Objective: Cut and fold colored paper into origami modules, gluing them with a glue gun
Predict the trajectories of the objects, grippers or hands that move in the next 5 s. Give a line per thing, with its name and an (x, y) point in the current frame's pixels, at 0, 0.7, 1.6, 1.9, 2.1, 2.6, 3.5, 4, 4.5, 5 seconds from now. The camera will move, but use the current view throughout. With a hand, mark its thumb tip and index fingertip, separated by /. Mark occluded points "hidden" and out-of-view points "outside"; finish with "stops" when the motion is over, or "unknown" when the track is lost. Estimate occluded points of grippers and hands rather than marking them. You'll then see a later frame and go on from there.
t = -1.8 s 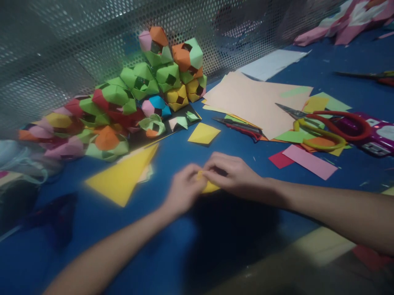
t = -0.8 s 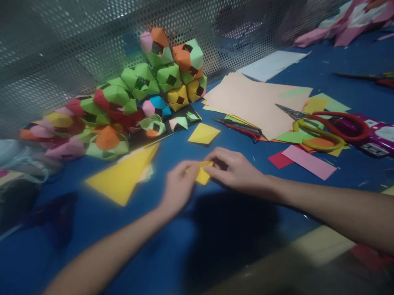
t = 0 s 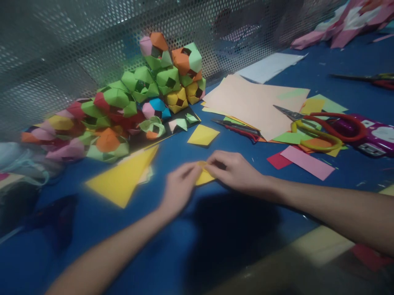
left hand: (200, 167)/(204, 165) (202, 169)/(205, 168) (204, 172)/(207, 174) (204, 172)/(206, 174) (205, 172)/(206, 175) (205, 173)/(207, 172) (199, 171)/(201, 171) (204, 171)/(203, 167) (201, 172)/(203, 167) (197, 173)/(202, 171)

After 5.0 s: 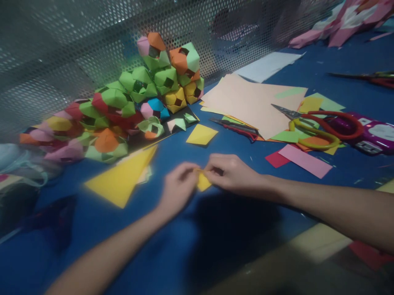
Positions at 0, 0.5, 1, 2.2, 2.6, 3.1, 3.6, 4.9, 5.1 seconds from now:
left hand: (196, 173)/(200, 171) (199, 173)/(204, 178) (198, 177)/(200, 181) (194, 175)/(198, 177) (198, 172)/(203, 174) stops

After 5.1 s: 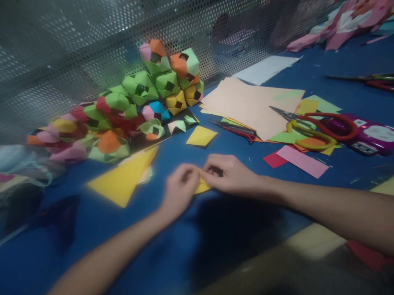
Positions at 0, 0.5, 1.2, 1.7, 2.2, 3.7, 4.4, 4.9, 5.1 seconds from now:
small yellow origami module: (201, 184) (206, 186) (206, 182) (205, 184) (202, 177) (202, 175) (202, 160) (201, 160) (189, 154)
left hand: (197, 172)/(199, 174) (202, 177)/(205, 176) (202, 173)/(204, 175) (200, 173)/(202, 180) (197, 170)/(199, 168) (196, 170)/(198, 169) (187, 165)/(191, 159) (200, 172)/(204, 171) (188, 165)/(193, 163)
right hand: (203, 174)/(207, 177) (204, 171)/(207, 176) (204, 169)/(206, 174) (203, 168)/(205, 175) (203, 168)/(207, 174) (206, 166)/(210, 173) (211, 145)/(205, 140) (211, 149)/(203, 143) (211, 152)/(205, 148)

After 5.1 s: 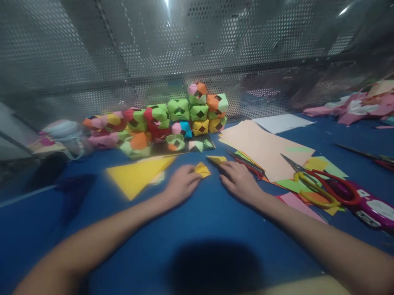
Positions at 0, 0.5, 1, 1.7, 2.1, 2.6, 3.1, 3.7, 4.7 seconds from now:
small yellow origami module: (202, 170) (198, 167) (197, 167) (195, 168) (191, 173) (190, 171) (195, 179) (193, 174) (192, 172)
light green origami module: (208, 144) (208, 144) (209, 145) (219, 185) (219, 185) (219, 185) (217, 184) (218, 186) (204, 193)
left hand: (200, 179)/(203, 179) (188, 175)/(197, 168) (189, 175)/(199, 167) (191, 170)/(197, 171) (185, 170)/(189, 164) (186, 171)/(188, 168) (192, 180)/(193, 172) (195, 180)/(197, 168) (204, 182)/(208, 182)
right hand: (221, 175)/(217, 170) (223, 152)/(219, 150) (204, 141)/(205, 139) (205, 149)/(201, 149) (191, 148)/(193, 146) (215, 167)/(207, 167) (219, 182)/(210, 178) (216, 178)/(215, 182) (215, 191)/(207, 194)

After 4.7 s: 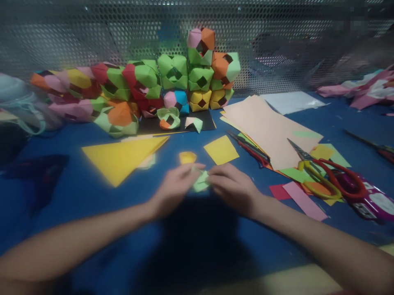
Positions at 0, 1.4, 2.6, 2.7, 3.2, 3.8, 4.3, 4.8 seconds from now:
small yellow origami module: (188, 158) (193, 163) (199, 168) (200, 169) (201, 169) (203, 167) (202, 169) (203, 171)
light green origami module: (201, 181) (211, 167) (206, 173) (206, 173) (205, 174) (205, 175) stops
left hand: (202, 170)/(205, 169) (187, 160)/(191, 161) (205, 172)/(203, 167) (204, 173)/(205, 168) (205, 172)/(203, 168) (205, 170)/(199, 166) (206, 169)/(201, 169) (207, 171)/(203, 170)
right hand: (214, 181)/(205, 185) (216, 163)/(218, 165) (212, 169)/(213, 170) (212, 169)/(214, 170) (212, 170)/(213, 172) (211, 171)/(213, 172) (209, 173)/(211, 173) (212, 172)/(210, 175)

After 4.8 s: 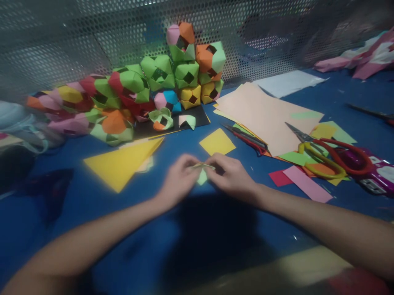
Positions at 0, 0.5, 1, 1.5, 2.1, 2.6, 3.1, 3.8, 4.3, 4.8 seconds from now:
small yellow origami module: (199, 167) (198, 169) (197, 168) (192, 170) (195, 173) (197, 171) (199, 166) (199, 171) (202, 174) (201, 175)
light green origami module: (202, 175) (202, 177) (199, 174) (192, 166) (196, 170) (198, 168) (199, 168) (198, 166) (202, 172) (202, 173)
left hand: (202, 167)/(199, 166) (200, 173)/(199, 173) (199, 173)/(199, 170) (189, 166)/(189, 161) (194, 171)/(193, 167) (197, 164)/(197, 164) (198, 163)/(197, 162) (200, 165)/(199, 164) stops
right hand: (207, 167)/(206, 171) (206, 170)/(206, 176) (205, 171)/(206, 176) (203, 173)/(203, 171) (205, 169)/(207, 175) (206, 168)/(211, 175) (205, 166)/(213, 174) (209, 157)/(210, 164) (207, 166)/(213, 173) (206, 166)/(209, 171)

